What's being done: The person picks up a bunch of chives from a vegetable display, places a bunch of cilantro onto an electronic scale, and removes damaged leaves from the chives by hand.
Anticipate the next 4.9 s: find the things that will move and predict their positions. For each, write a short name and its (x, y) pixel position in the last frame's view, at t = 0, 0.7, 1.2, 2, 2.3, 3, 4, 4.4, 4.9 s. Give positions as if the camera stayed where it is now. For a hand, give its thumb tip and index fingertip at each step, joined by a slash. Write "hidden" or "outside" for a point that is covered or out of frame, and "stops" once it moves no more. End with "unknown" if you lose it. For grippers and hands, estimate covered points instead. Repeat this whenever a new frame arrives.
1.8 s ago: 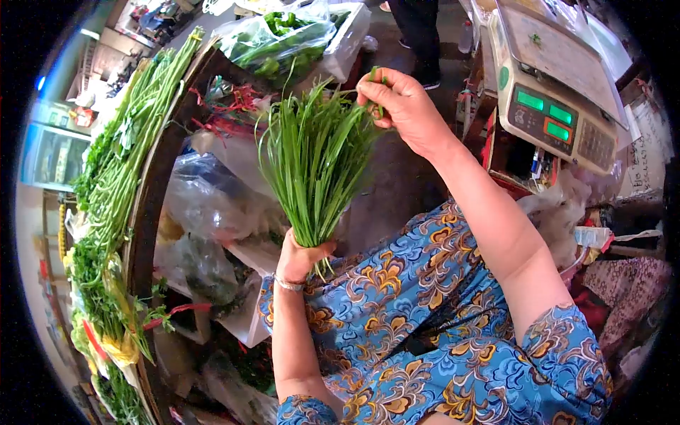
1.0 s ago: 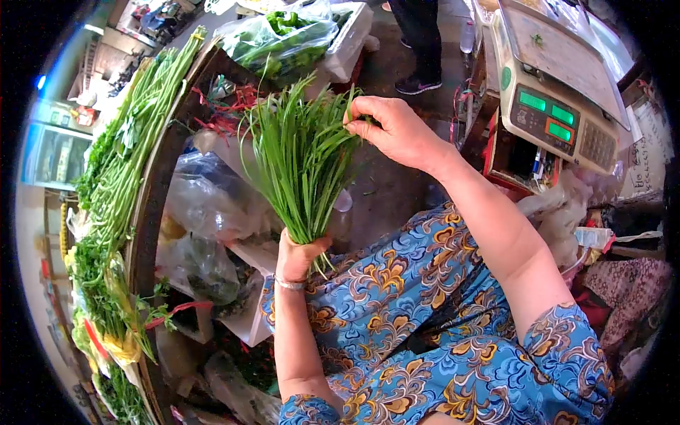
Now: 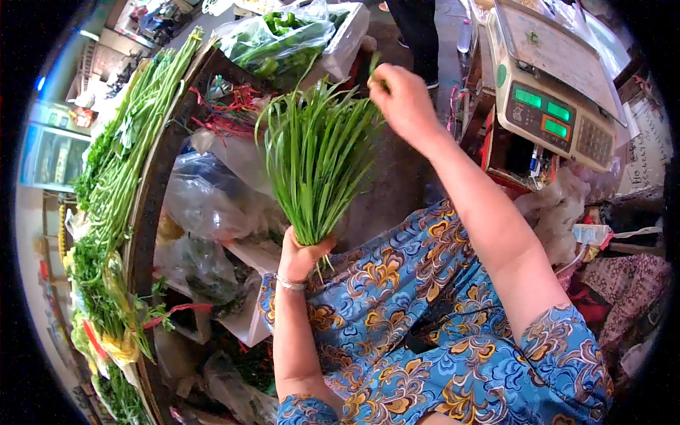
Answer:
bunch of green chives: (314, 168) (313, 162) (327, 165) (329, 166) (333, 167) (328, 167) (208, 185) (238, 176) (256, 171)
left hand: (330, 246)/(330, 221) (330, 239)/(326, 227) (328, 239)/(326, 215) (322, 236)/(316, 208) (325, 234)/(319, 209) (329, 230)/(321, 206) (283, 244)/(275, 219) (298, 242)/(293, 222) (307, 244)/(303, 221)
right hand: (369, 89)/(374, 84) (374, 74)/(365, 72) (349, 131)/(349, 114) (354, 92)/(355, 94) (330, 135)/(339, 129) (338, 124)/(346, 116) (373, 87)/(366, 84) (327, 128)/(326, 125) (317, 149)/(310, 145)

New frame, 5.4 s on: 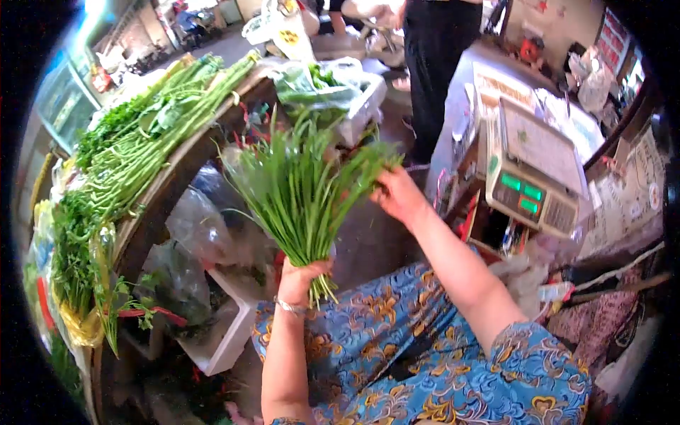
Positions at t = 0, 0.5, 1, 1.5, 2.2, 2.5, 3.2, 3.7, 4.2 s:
bunch of green chives: (297, 197) (297, 203) (283, 203) (297, 205) (311, 203) (306, 203) (318, 205) (341, 214) (338, 212)
left hand: (328, 265)/(326, 249) (324, 268)/(324, 244) (314, 268)/(314, 251) (322, 269)/(319, 246) (334, 269)/(333, 244) (332, 268)/(333, 245) (335, 272)/(333, 258) (348, 278)/(348, 261) (345, 277)/(344, 267)
right hand: (370, 183)/(366, 170) (385, 157)/(386, 164) (397, 152)/(395, 157) (384, 163)/(375, 163) (354, 206)/(351, 201) (350, 199)/(347, 200) (400, 154)/(396, 162) (378, 178)/(375, 168) (381, 170)/(378, 168)

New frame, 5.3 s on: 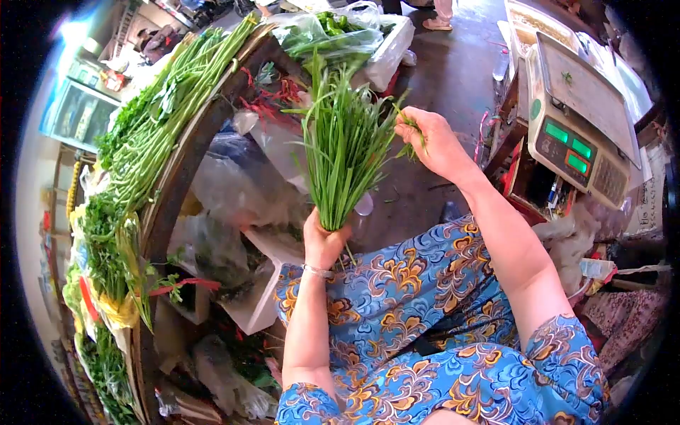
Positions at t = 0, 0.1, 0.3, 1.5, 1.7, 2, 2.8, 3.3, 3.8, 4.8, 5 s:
bunch of green chives: (340, 154) (342, 150) (340, 149) (325, 158) (319, 157) (307, 159) (350, 164) (359, 174) (349, 164) (343, 164) (341, 165)
left hand: (348, 224)/(344, 207) (342, 220)/(336, 203) (334, 219)/(324, 200) (329, 215)/(318, 200) (326, 218)/(318, 203) (323, 217)/(316, 203) (342, 222)/(333, 206) (349, 225)/(343, 207) (346, 223)/(340, 207) (346, 220)/(335, 206) (344, 220)/(333, 205)
right hand: (399, 130)/(405, 128) (400, 133)/(406, 130) (402, 134)/(407, 131) (386, 153)/(390, 148) (389, 161)/(388, 158) (398, 167)/(387, 164) (402, 110)/(393, 107) (367, 157)/(376, 154) (362, 163)/(368, 165) (360, 177)/(364, 173) (360, 179)/(363, 173)

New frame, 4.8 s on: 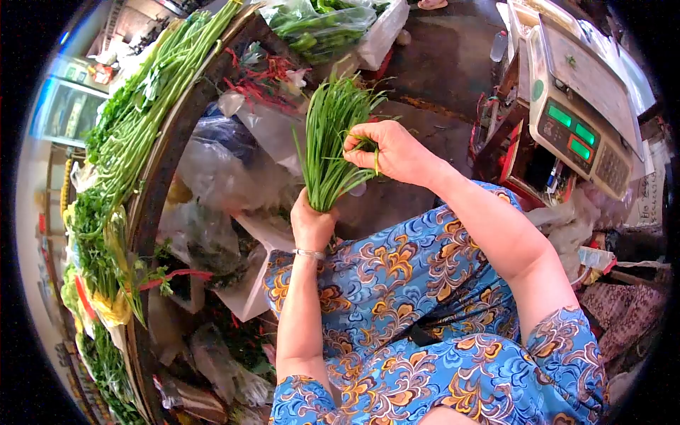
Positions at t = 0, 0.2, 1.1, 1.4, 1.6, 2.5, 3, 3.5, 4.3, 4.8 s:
bunch of green chives: (331, 143) (330, 144) (337, 148) (335, 147) (336, 147) (339, 144) (339, 143) (341, 148) (353, 162) (343, 143)
right hand: (349, 157)/(353, 153) (349, 159)/(352, 153) (345, 155)/(348, 144) (342, 166)/(345, 159) (342, 166)/(344, 161) (347, 172)/(350, 162) (354, 173)/(351, 167) (348, 165)/(351, 157) (359, 145)/(356, 136) (380, 109)/(371, 106)

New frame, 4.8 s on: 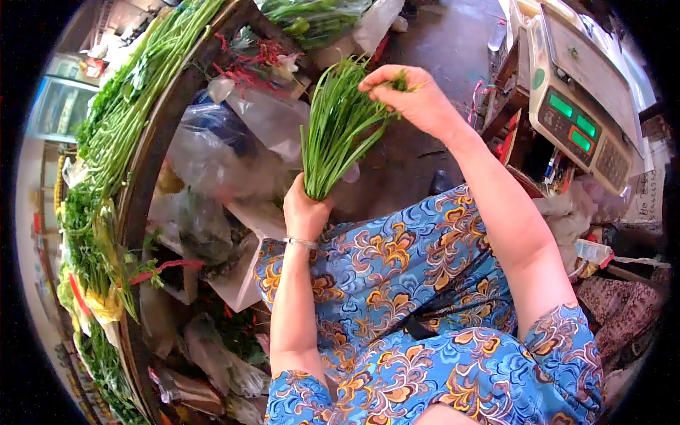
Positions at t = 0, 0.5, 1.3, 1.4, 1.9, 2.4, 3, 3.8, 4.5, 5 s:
bunch of green chives: (336, 127) (336, 126) (338, 129) (338, 129) (334, 132) (336, 137) (335, 140) (337, 146) stops
left hand: (327, 196)/(318, 177) (314, 188)/(300, 171) (304, 189)/(288, 166) (302, 189)/(287, 167) (304, 194)/(285, 169) (301, 192)/(290, 170) (302, 195)/(295, 174) (318, 195)/(301, 176) (317, 192)/(301, 179) (314, 194)/(304, 183)
right hand: (375, 92)/(366, 88) (400, 64)/(391, 58) (369, 124)/(363, 113) (373, 125)/(363, 114) (362, 125)/(355, 119) (359, 148)/(355, 134) (350, 148)/(351, 134) (348, 149)/(341, 128) (344, 156)/(342, 148) (351, 124)/(351, 119)

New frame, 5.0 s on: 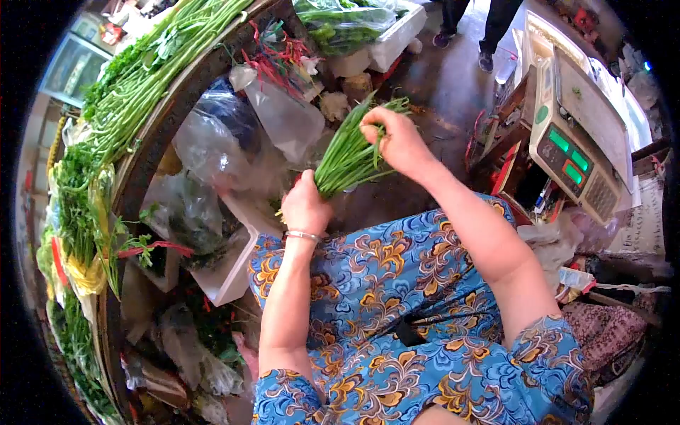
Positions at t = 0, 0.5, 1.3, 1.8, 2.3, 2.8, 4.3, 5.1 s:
bunch of green chives: (351, 152) (287, 127) (293, 142) (275, 122) (311, 124) (315, 134) (319, 136) (278, 131)
left hand: (320, 194)/(312, 181) (292, 190)/(285, 177) (313, 196)/(306, 189) (312, 200)/(311, 175) (343, 211)/(341, 185) (345, 203)/(343, 186) (339, 202)/(341, 178) (311, 188)/(313, 168)
right hand: (368, 132)/(369, 127) (426, 6)/(412, 7) (379, 126)/(377, 128) (351, 159)/(328, 133) (329, 158)/(314, 137) (387, 88)/(400, 61) (370, 97)/(363, 98) (385, 115)/(374, 121)

